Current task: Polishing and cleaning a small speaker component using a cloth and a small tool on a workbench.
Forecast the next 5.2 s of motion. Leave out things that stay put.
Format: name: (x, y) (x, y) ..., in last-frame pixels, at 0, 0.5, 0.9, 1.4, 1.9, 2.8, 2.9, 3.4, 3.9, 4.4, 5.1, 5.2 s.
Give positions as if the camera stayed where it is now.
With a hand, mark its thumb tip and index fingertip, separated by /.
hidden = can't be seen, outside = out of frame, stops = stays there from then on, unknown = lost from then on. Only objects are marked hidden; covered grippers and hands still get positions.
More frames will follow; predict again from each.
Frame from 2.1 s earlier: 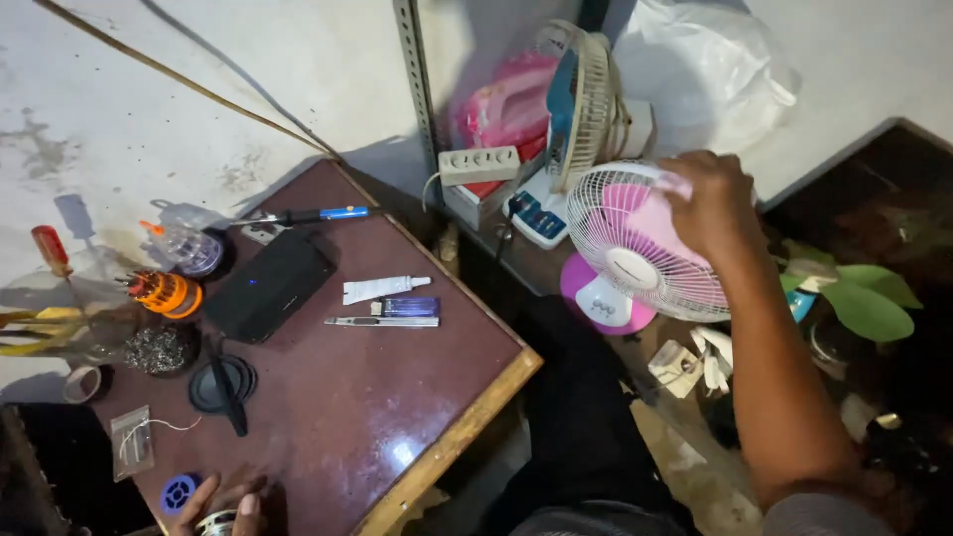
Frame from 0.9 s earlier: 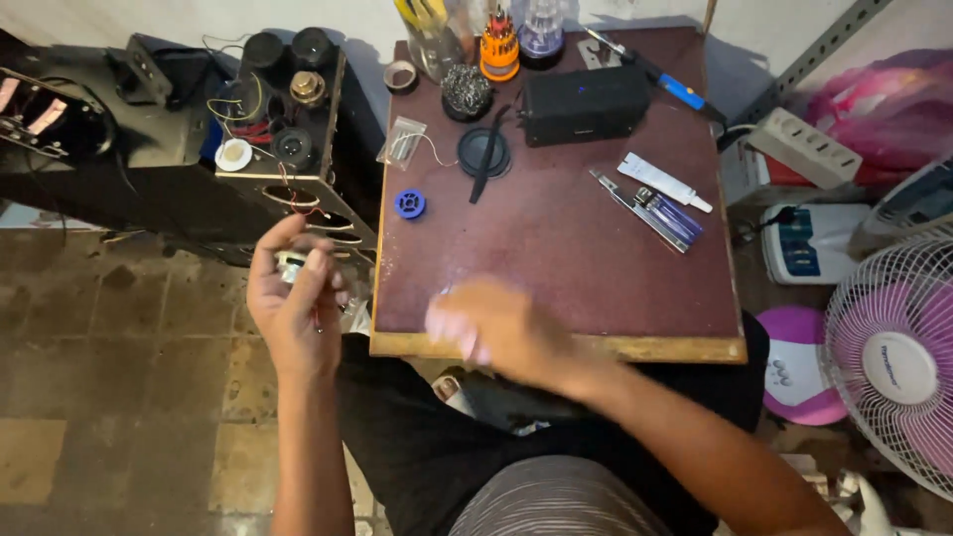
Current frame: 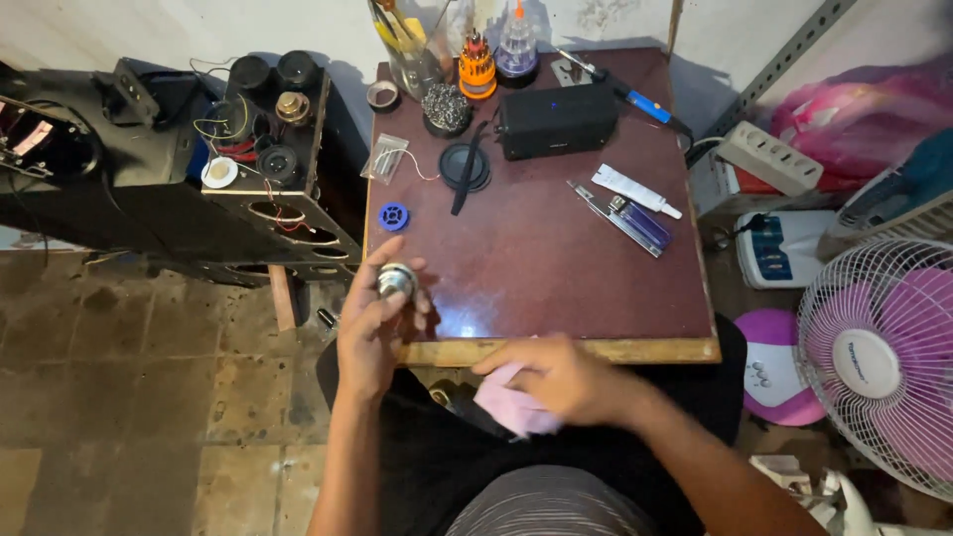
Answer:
pink cloth: (515, 402) (578, 331) (567, 294) (595, 294) (560, 302) (583, 300) (592, 289) (558, 316) (544, 329) (541, 341) (546, 345) (558, 334)
small round speaker driver: (395, 281) (456, 276) (516, 257) (517, 246) (508, 238) stops
left hand: (402, 295)/(397, 240) (475, 299)/(463, 228) (523, 275)/(529, 223) (527, 260)/(526, 228) (507, 255)/(506, 227) (506, 251)/(507, 212) (504, 251)/(519, 209) (496, 252)/(521, 227) (512, 260)/(517, 232) stops
right hand: (506, 374)/(485, 370) (568, 281)/(562, 266) (555, 322)/(561, 278) (561, 246)/(568, 237) (525, 226)/(526, 224) (558, 256)/(557, 241) (574, 235)/(571, 209) (532, 250)/(522, 232) (530, 264)/(533, 260) (524, 274)/(524, 272) (523, 283)/(518, 278) (532, 285)/(529, 281)

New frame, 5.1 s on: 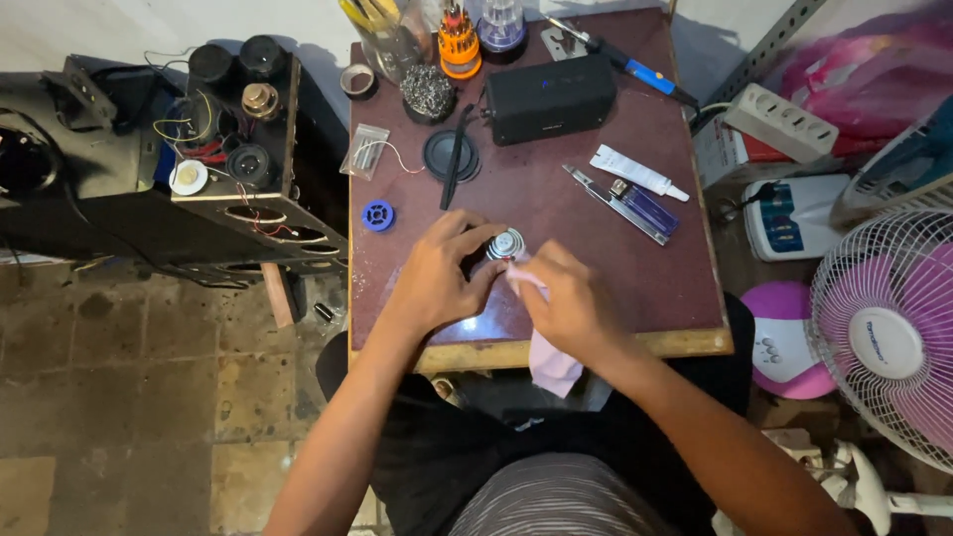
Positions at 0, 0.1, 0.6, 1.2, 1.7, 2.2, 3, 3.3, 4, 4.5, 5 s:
pink cloth: (548, 351) (561, 341) (604, 298) (583, 311) (570, 351) (544, 369) (529, 316) (602, 309) (596, 273) (558, 252) (571, 258)
small round speaker driver: (505, 244) (507, 243) (514, 250) (522, 242) (520, 246) (524, 243) (524, 246) (524, 244) (524, 239) (533, 251) (521, 244)
left hand: (507, 263)/(510, 232) (505, 264)/(508, 230) (503, 253)/(530, 240) (525, 250)/(522, 221) (519, 258)/(525, 234) (516, 257)/(522, 231) (520, 258)/(522, 231) (534, 258)/(522, 228) (500, 242)/(517, 205) (512, 249)/(527, 218) (499, 242)/(518, 214)
right hand: (521, 286)/(516, 281) (531, 288)/(527, 284) (590, 244)/(592, 230) (568, 246)/(568, 237) (538, 276)/(539, 271) (510, 305)/(514, 303) (515, 307)/(510, 308) (583, 264)/(584, 269) (590, 235)/(594, 213) (565, 245)/(545, 234) (575, 250)/(561, 229)

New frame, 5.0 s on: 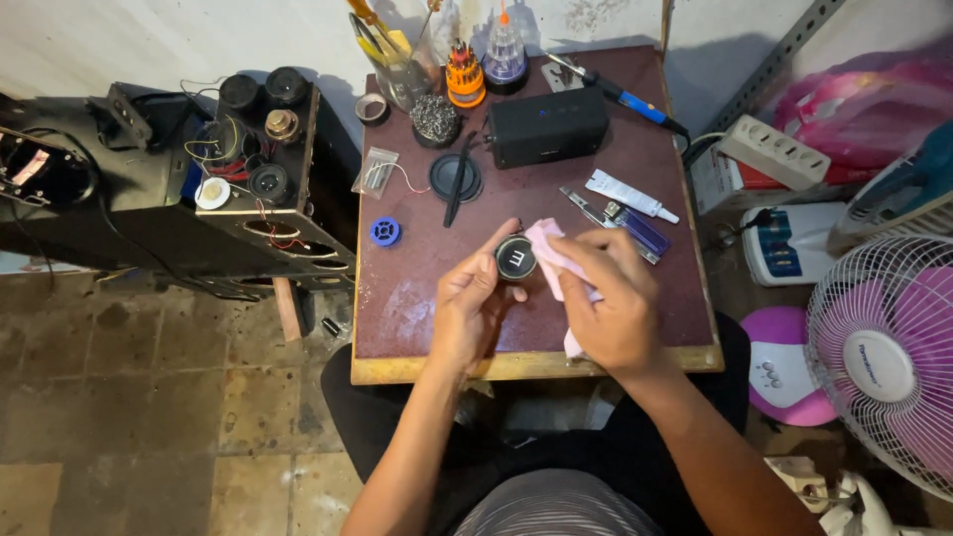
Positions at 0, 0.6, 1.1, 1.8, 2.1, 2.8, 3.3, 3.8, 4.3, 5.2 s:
pink cloth: (561, 271) (520, 279) (541, 265) (584, 277) (583, 290) (580, 290) (624, 326) stops
small round speaker driver: (515, 258) (510, 246) (504, 257) (512, 275) (518, 285) (511, 280) (482, 278) (477, 275) (500, 269) (511, 273)
slim metal utility knife: (599, 217) (599, 217) (599, 217) (599, 217) (599, 217) (599, 217) (569, 202) (538, 229) (538, 266) (537, 288)
left hand: (494, 255)/(514, 230) (490, 257)/(499, 229) (480, 253)/(506, 263) (480, 272)/(513, 237) (483, 281)/(517, 247) (490, 287)/(508, 239) (489, 295)/(478, 248) (485, 289)/(478, 241) (500, 286)/(507, 241) (516, 287)/(523, 252)
right hand: (565, 264)/(551, 244) (533, 292)/(505, 272) (549, 270)/(520, 253) (571, 268)/(545, 247) (545, 273)/(533, 260) (563, 269)/(544, 254) (579, 215)/(583, 198) (539, 234)/(541, 220) (529, 271)/(515, 257) (526, 281)/(522, 278)

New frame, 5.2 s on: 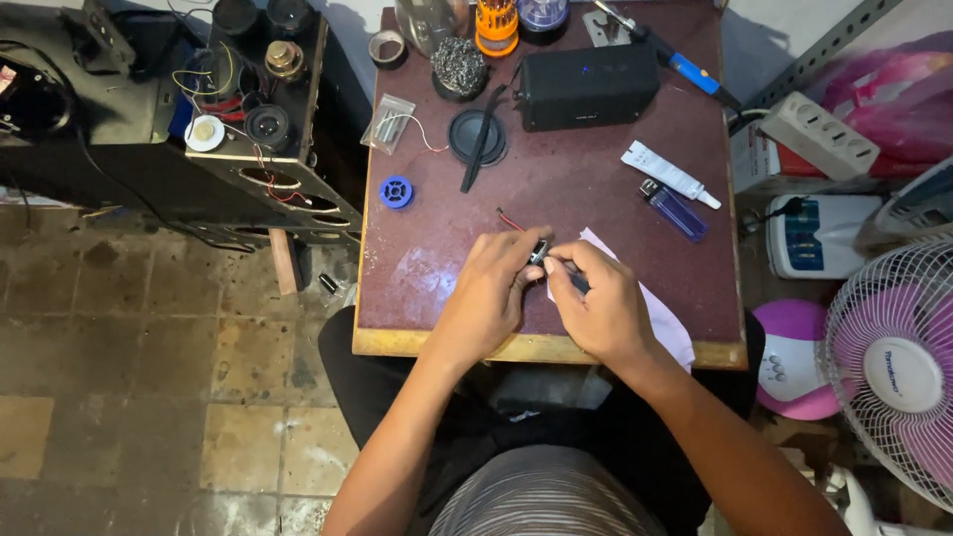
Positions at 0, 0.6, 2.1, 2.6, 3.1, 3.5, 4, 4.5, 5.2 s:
right hand: (552, 263)/(547, 258) (556, 258)/(551, 253) (556, 270)/(551, 271) (554, 263)/(550, 260) (556, 255)/(551, 252) (563, 256)/(561, 242) (547, 258)/(551, 248) stops

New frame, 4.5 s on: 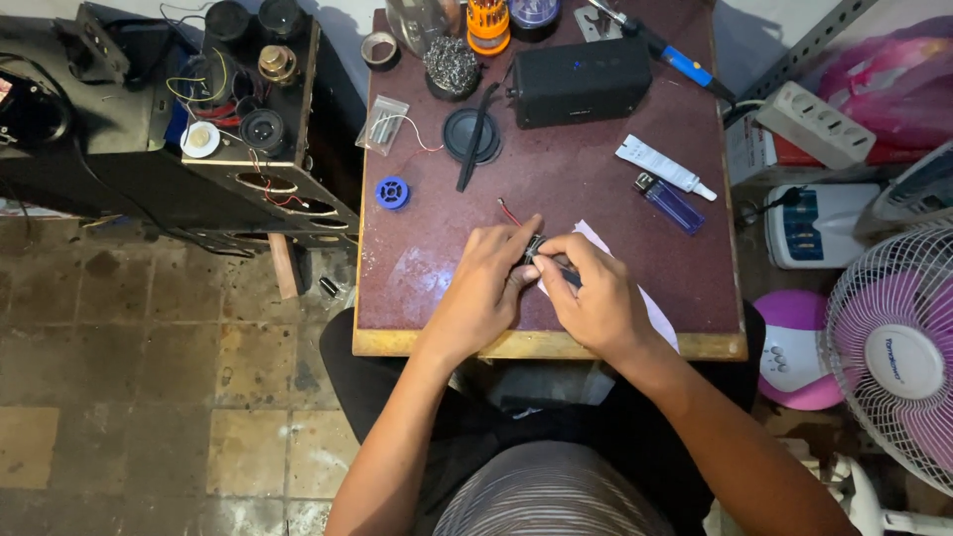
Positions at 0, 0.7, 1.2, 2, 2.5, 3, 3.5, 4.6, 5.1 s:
small round speaker driver: (533, 249) (534, 250) (535, 250) (535, 248) (536, 251) (524, 246) (540, 274) (544, 290) (540, 284)
slim metal utility knife: (569, 272) (571, 269) (574, 265) (572, 268) (574, 263) (599, 250) (604, 265) (611, 291) (587, 276)
left hand: (537, 274)/(541, 219) (538, 273)/(540, 221) (540, 274)/(544, 221) (540, 272)/(544, 222) (540, 272)/(546, 222) (520, 263)/(531, 210) (524, 289)/(547, 227) (542, 302)/(563, 258) (543, 298)/(556, 262)
right hand: (539, 260)/(541, 252) (544, 255)/(546, 247) (549, 251)/(549, 245) (548, 259)/(542, 251) (548, 251)/(546, 244) (578, 235)/(574, 226) (584, 256)/(572, 245) (561, 267)/(545, 263) (576, 274)/(571, 263)

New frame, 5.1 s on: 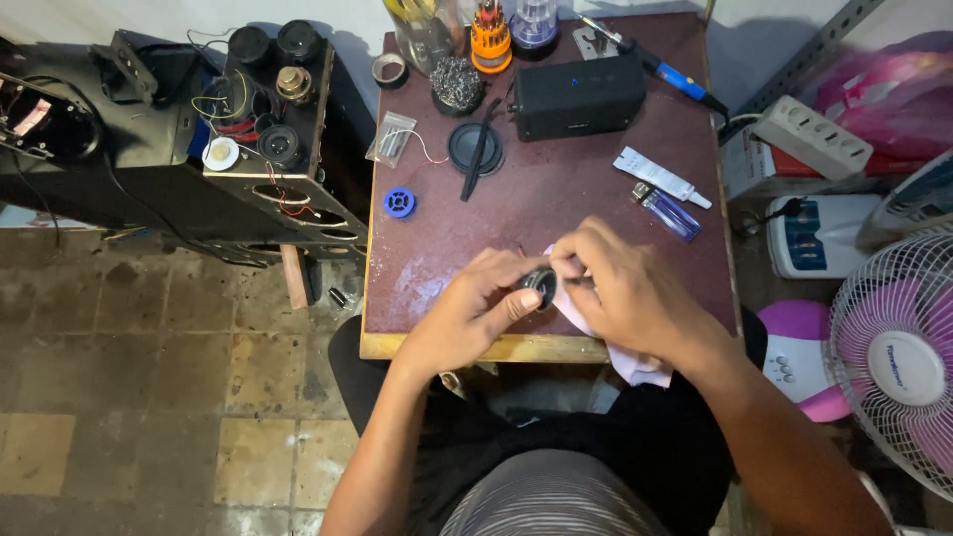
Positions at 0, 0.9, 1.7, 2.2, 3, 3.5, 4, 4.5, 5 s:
small round speaker driver: (539, 286) (518, 288) (521, 289) (520, 287) (520, 280) (519, 263) (534, 256) (538, 259) (531, 255)
slim metal utility knife: (584, 277) hidden (667, 260) stops
left hand: (542, 298)/(555, 264) (495, 271)/(541, 250) (506, 269)/(546, 280) (501, 268)/(545, 260) (504, 264)/(545, 257) (520, 281)/(530, 224) (543, 289)/(522, 212) (544, 285)/(542, 234) (531, 269)/(533, 231)
right hand: (575, 278)/(570, 266) (552, 261)/(535, 247) (535, 259)/(535, 262) (546, 254)/(538, 255) (545, 254)/(545, 250) (579, 221)/(579, 230) (552, 278)/(542, 220) (557, 273)/(544, 225) (558, 275)/(531, 226)

